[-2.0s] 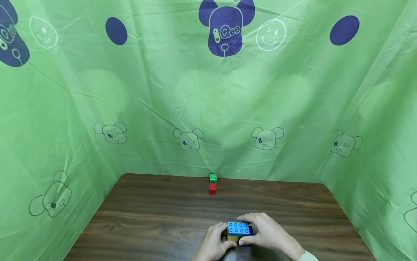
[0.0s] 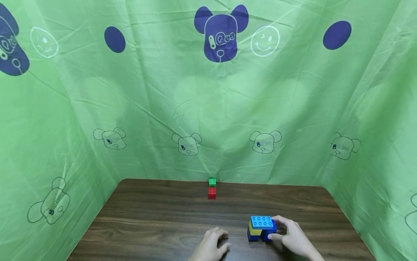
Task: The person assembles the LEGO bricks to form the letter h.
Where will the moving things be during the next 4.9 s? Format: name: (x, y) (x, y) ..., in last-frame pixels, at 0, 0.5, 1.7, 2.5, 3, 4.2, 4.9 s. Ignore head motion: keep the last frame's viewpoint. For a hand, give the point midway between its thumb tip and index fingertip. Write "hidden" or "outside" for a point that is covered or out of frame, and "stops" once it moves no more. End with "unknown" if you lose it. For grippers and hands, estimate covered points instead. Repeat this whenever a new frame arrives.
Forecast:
red LEGO brick: (212, 194) (212, 194) (215, 193) (214, 193) (217, 185) (257, 214) (259, 218)
left hand: (229, 243) (217, 208) (211, 194) (211, 197) (216, 188) (257, 219) (259, 225)

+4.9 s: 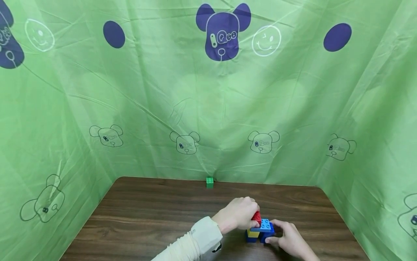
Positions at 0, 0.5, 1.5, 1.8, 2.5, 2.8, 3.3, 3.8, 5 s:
left hand: (257, 224) (258, 226) (257, 227) (257, 227) (258, 227) (259, 224) (229, 187) (215, 180) (208, 184)

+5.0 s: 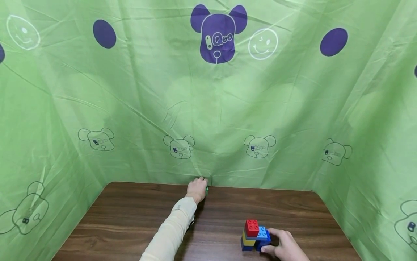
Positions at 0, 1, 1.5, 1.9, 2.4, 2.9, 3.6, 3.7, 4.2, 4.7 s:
green LEGO brick: (207, 189) (235, 180) (253, 208) (254, 217) (256, 219) (260, 222) (258, 222) (258, 222) (255, 219) (255, 220)
left hand: (203, 189) (236, 181) (255, 210) (256, 219) (258, 223) (257, 226) (258, 227) (258, 226) (259, 219) (250, 234)

